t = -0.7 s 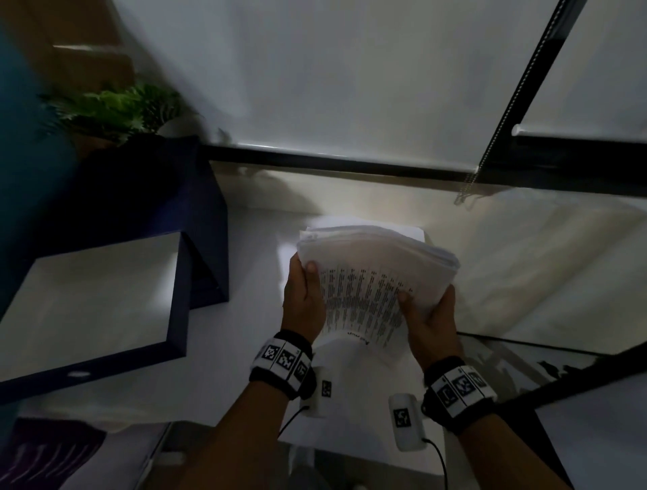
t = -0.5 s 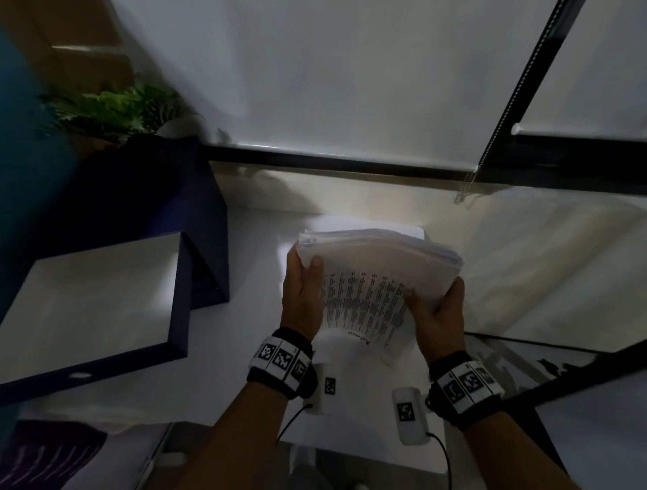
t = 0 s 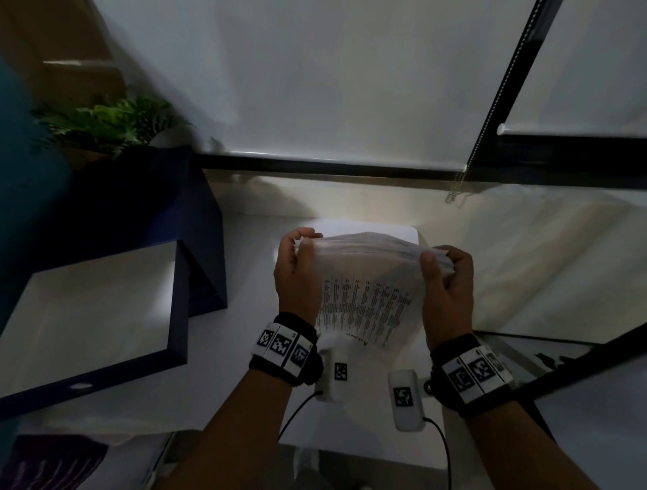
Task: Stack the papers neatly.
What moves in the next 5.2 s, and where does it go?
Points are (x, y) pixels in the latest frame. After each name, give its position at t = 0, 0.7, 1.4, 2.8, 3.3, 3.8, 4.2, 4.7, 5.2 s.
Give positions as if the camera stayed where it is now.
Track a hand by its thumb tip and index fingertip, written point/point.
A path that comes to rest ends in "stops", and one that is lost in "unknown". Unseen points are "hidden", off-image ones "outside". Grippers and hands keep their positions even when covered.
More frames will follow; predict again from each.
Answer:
stack of printed papers: (369, 295) (371, 290) (374, 288) (372, 290) (362, 290) (364, 274) (362, 277) (360, 276) (366, 277)
left hand: (304, 242)/(314, 234) (305, 245)/(316, 231) (324, 250)/(328, 230) (324, 231)/(325, 218) (326, 268)/(315, 250) (324, 260)/(317, 242) (321, 265)/(300, 241) (324, 262)/(309, 238) (324, 269)/(318, 260)
right hand: (429, 258)/(434, 252) (437, 245)/(433, 244) (421, 249)/(436, 240) (414, 287)/(431, 243) (412, 272)/(426, 252) (409, 266)/(420, 250) (404, 285)/(424, 256) (400, 283)/(422, 254) (399, 287)/(414, 265)

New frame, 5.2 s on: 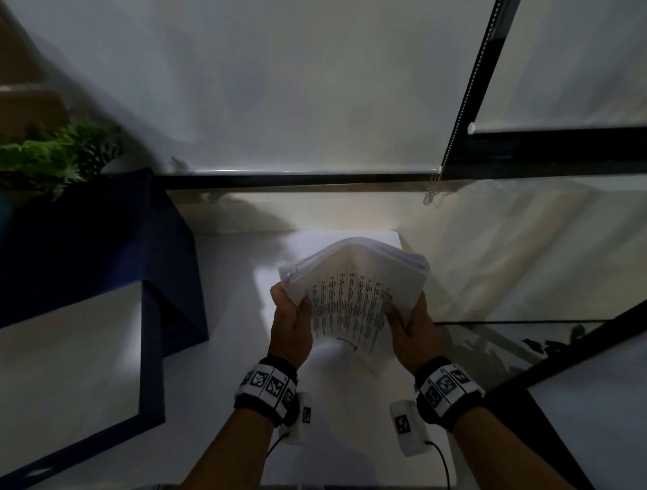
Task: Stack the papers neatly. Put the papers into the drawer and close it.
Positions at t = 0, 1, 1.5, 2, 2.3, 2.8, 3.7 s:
stack of printed papers: (353, 298) (342, 290) (171, 338) (17, 479) (20, 457) (34, 385) (7, 391)
left hand: (307, 294)/(300, 287) (285, 299)/(287, 294) (74, 394)/(29, 330) outside outside outside outside
right hand: (388, 304)/(401, 280) (382, 308)/(387, 289) (246, 324)/(244, 282) (136, 441)/(126, 394) (129, 433)/(114, 400) (93, 358)/(103, 326) (66, 481)/(70, 399)

